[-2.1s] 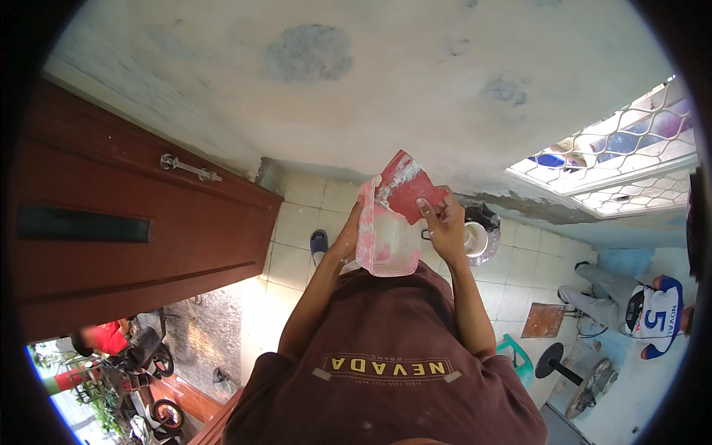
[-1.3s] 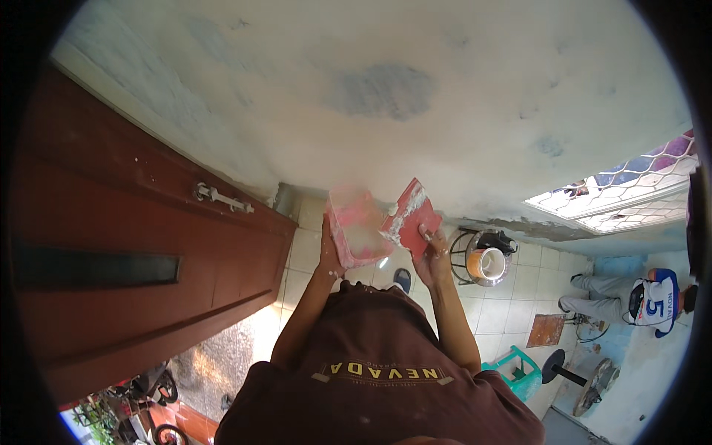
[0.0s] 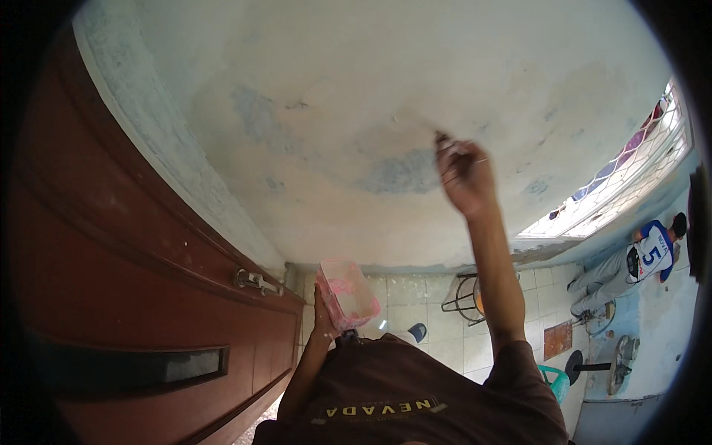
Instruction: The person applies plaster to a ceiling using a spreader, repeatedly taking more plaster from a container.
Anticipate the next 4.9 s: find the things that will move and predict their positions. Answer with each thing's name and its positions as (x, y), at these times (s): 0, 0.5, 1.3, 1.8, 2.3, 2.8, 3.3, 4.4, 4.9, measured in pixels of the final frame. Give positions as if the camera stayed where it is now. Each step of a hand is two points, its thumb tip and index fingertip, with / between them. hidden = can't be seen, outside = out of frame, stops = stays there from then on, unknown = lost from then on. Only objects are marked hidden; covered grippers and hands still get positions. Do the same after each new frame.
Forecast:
pink plastic plaster container: (348, 295) (341, 295) (343, 307) (345, 306) (402, 303) (450, 300) (428, 299) (427, 301) (397, 298)
red plaster spreader: (443, 141) (455, 83) (406, 123) (389, 141) (465, 274) (507, 289) (470, 306) (457, 302) (463, 265)
left hand: (315, 280)/(345, 270) (306, 280)/(336, 271) (315, 301)/(342, 292) (310, 309)/(332, 287) (362, 304)/(388, 278) (414, 301)/(438, 277) (410, 303)/(420, 284) (401, 296)/(416, 282) (371, 296)/(391, 281)
right hand: (459, 143)/(446, 132) (475, 88)/(459, 77) (419, 117)/(401, 115) (427, 155)/(413, 148) (479, 274)/(474, 269) (518, 291)/(520, 278) (478, 307)/(477, 285) (468, 292)/(460, 287) (478, 262)/(468, 259)

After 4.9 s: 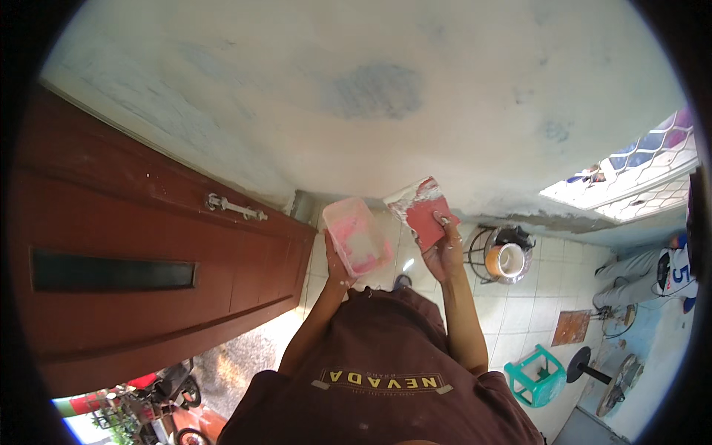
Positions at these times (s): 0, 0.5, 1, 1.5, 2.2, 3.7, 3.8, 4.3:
pink plastic plaster container: (357, 236) (320, 213) (300, 210) (301, 213) (298, 211) (303, 204) (303, 204) (293, 207)
red plaster spreader: (422, 211) (343, 34) (364, 82) outside outside (340, 64) (342, 79) outside
left hand: (325, 229)/(355, 216) (286, 202)/(317, 192) (273, 194)/(302, 190) (274, 197)/(303, 194) (271, 192)/(302, 189) (276, 186)/(307, 183) (276, 186)/(306, 183) (269, 189)/(297, 184)
right hand: (440, 213)/(431, 205) (365, 22)/(340, 18) (378, 68)/(360, 73) outside outside (357, 35)/(344, 44) (355, 51)/(344, 56) outside

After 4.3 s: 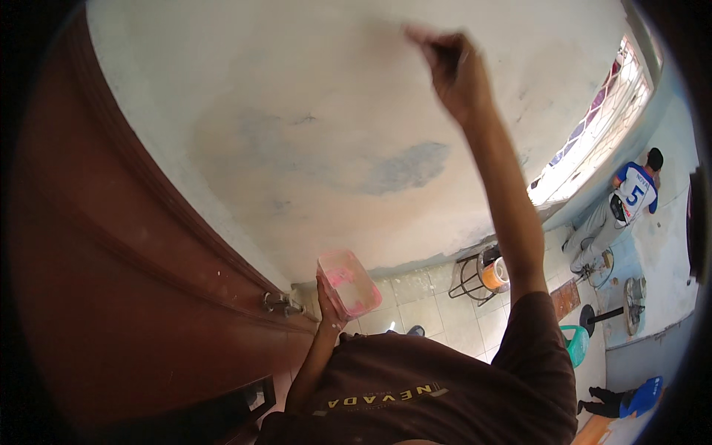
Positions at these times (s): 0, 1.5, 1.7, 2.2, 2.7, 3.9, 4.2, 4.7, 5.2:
pink plastic plaster container: (349, 285) (348, 292) (348, 292) (357, 291) (358, 291) (388, 289) (393, 291) (384, 293) (390, 280)
red plaster spreader: (434, 43) (406, 149) (437, 81) (435, 145) (495, 106) (525, 46) (418, 157) (491, 116) (484, 167)
left hand: (321, 273)/(345, 263) (319, 282)/(344, 272) (320, 282)/(343, 273) (326, 280)/(350, 272) (330, 279)/(355, 271) (360, 286)/(377, 270) (362, 288)/(378, 272) (358, 289)/(373, 277) (362, 273)/(380, 261)
right hand: (448, 46)/(428, 50) (428, 133)/(418, 133) (463, 73)/(447, 65) (448, 128)/(440, 128) (501, 97)/(493, 95) (534, 56)/(520, 43) (428, 137)/(414, 135) (504, 113)/(492, 106) (493, 163)/(487, 166)

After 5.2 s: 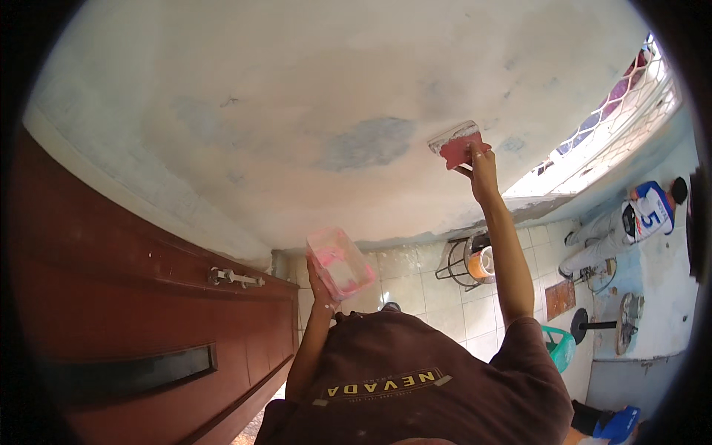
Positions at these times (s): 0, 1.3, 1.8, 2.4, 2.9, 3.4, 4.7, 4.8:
pink plastic plaster container: (340, 264) (290, 277) (290, 276) (289, 274) (285, 278) (283, 278) (285, 268) (284, 269)
red plaster spreader: (457, 145) (269, 150) (419, 125) (445, 101) (250, 149) (251, 136) (322, 243) (327, 250)
left hand: (309, 254)/(334, 242) (269, 262)/(295, 256) unknown
right hand: (469, 141)/(463, 145) (269, 172)/(270, 150) (401, 134)/(419, 120) (417, 106)/(440, 89) (267, 162)/(258, 142) (261, 158)/(244, 134) (331, 243)/(343, 222) (337, 254)/(346, 232)

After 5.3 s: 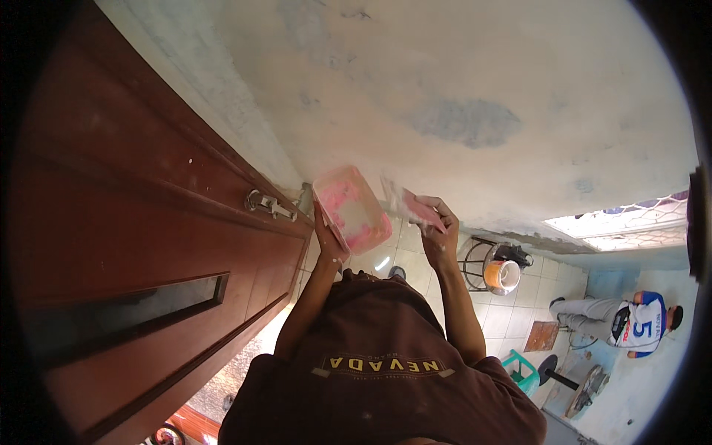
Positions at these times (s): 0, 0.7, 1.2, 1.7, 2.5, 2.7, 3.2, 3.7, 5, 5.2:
pink plastic plaster container: (352, 211) (334, 204) (322, 205) (322, 203) (327, 208) stops
red plaster spreader: (415, 208) (397, 175) (340, 161) (392, 60) (406, 52) (342, 61) (356, 80) outside (401, 4) (351, 88)
left hand: (314, 202)/(342, 187) (296, 200)/(325, 185) (291, 191)/(320, 182) (290, 188)/(323, 181) (295, 191)/(327, 184) (298, 191)/(330, 185) (296, 192)/(327, 186) (298, 193)/(330, 187) (296, 195)/(330, 187) (300, 194)/(336, 187)
right hand: (425, 214)/(418, 198) (400, 192)/(382, 195) (355, 158)/(360, 142) (410, 73)/(411, 65) (416, 73)/(412, 56) (370, 74)/(368, 62) (381, 92)/(382, 79) (453, 2)/outside (412, 22)/(412, 20) (377, 91)/(375, 86)

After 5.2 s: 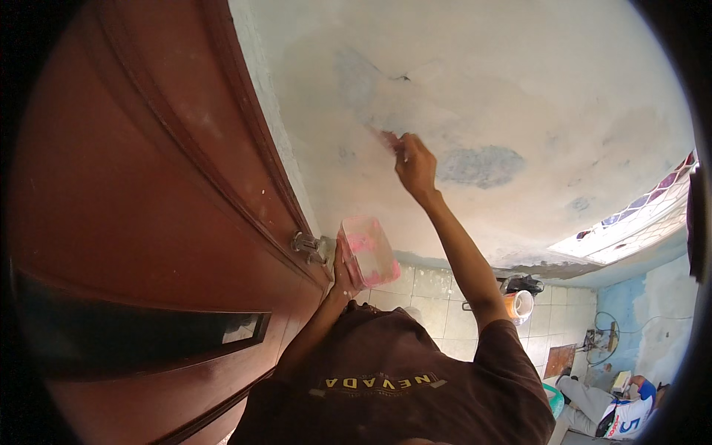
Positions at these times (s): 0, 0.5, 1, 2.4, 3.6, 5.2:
pink plastic plaster container: (368, 253) (383, 249) (416, 257) (465, 318) (456, 286) (469, 311)
red plaster spreader: (388, 140) (476, 174) (480, 281) (499, 270) (510, 282) (511, 260)
left hand: (340, 237)/(372, 230) (349, 239)/(375, 228) (386, 240)/(417, 232) (447, 296)/(456, 292) (440, 273)/(453, 262) (461, 302)/(462, 282)
right hand: (410, 142)/(408, 138) (486, 179)/(490, 177) (491, 293)/(498, 288) (510, 257)/(505, 257) (517, 294)/(522, 291) (520, 249)/(516, 249)

